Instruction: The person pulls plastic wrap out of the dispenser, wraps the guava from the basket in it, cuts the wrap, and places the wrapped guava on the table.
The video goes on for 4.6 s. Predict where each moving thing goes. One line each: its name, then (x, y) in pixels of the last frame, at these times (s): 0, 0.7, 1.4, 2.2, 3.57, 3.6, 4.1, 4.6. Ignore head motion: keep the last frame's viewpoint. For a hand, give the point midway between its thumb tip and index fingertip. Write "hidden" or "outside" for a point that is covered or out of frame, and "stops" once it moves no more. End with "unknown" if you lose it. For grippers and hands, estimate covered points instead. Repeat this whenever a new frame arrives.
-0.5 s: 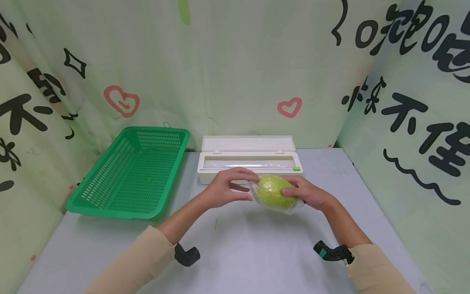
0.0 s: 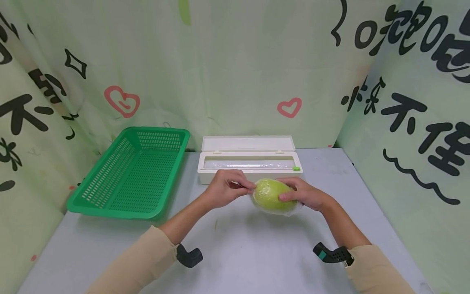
green guava in clear plastic wrap: (275, 196) (268, 183) (265, 183) (259, 184) (251, 176) (251, 176) (257, 180) (257, 187)
left hand: (260, 190) (256, 175) (252, 177) (260, 178) (252, 175) (252, 175) (256, 178) (260, 173)
right hand: (277, 190) (271, 182) (268, 182) (263, 184) (267, 177) (267, 177) (267, 176) (263, 182)

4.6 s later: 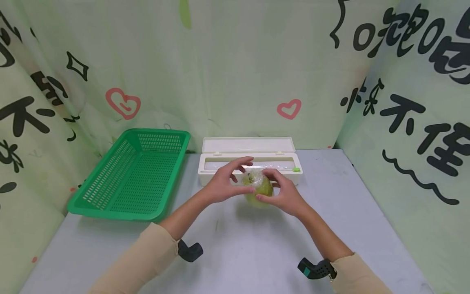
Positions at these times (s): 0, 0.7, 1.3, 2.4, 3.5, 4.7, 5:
green guava in clear plastic wrap: (258, 188) (261, 186) (266, 181) (267, 184) (270, 189) stops
left hand: (260, 174) (255, 177) (254, 177) (260, 182) (262, 186) (252, 179) (254, 179)
right hand: (263, 183) (267, 185) (274, 179) (279, 173) (279, 174) (273, 179) (275, 178)

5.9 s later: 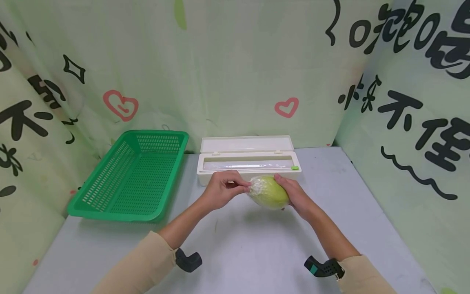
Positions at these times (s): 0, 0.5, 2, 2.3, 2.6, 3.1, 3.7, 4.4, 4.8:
green guava in clear plastic wrap: (269, 192) (268, 187) (265, 196) (265, 202) (265, 194) (264, 187) (262, 187) (266, 195) (268, 202)
left hand: (256, 187) (253, 184) (252, 182) (253, 183) (252, 183) (251, 178) (250, 180) (251, 188) (251, 188)
right hand: (277, 178) (276, 177) (271, 184) (273, 189) (269, 188) (269, 185) (268, 185) (271, 188) (272, 189)

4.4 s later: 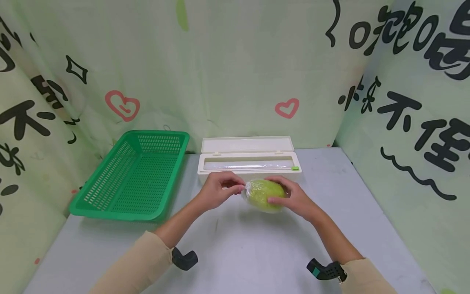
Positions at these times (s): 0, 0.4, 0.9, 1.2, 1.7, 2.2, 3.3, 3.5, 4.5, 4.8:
green guava in clear plastic wrap: (267, 195) (268, 202) (264, 200) (261, 192) (261, 188) (260, 188) (252, 194) (251, 196) (249, 204) (248, 205)
left hand: (251, 187) (251, 188) (248, 188) (244, 185) (244, 184) (243, 181) (253, 187) (252, 188) (251, 198) (251, 200)
right hand: (271, 188) (273, 189) (270, 188) (268, 186) (266, 185) (266, 186) (263, 186) (265, 186) (262, 197) (260, 199)

